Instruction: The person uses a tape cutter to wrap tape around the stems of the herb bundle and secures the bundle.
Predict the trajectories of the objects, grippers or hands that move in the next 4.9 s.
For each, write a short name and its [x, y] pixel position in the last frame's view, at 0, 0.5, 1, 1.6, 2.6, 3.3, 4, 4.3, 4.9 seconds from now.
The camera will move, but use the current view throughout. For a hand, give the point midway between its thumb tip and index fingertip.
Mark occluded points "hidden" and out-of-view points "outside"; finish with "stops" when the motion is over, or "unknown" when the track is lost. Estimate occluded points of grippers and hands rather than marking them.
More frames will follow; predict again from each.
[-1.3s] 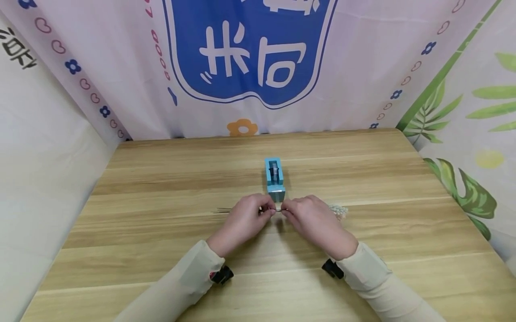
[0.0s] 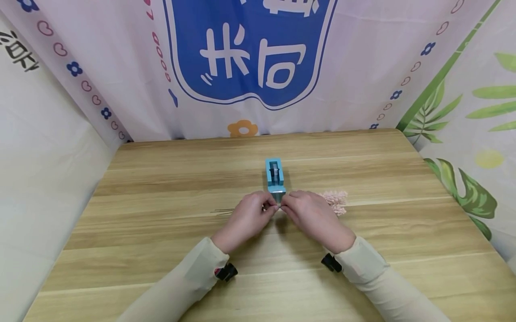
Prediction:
left hand: [271, 208] [269, 207] [270, 206] [269, 205] [269, 203] [269, 202] [269, 201] [269, 199] [265, 178]
right hand: [275, 209] [275, 208] [274, 207] [274, 206] [274, 203] stops

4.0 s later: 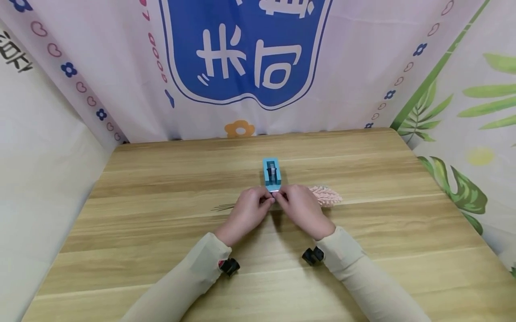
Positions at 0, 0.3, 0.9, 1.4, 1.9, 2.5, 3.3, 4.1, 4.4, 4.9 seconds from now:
left hand: [267, 200] [267, 198] [262, 177] [264, 178] [264, 178] [264, 180] [263, 204] stops

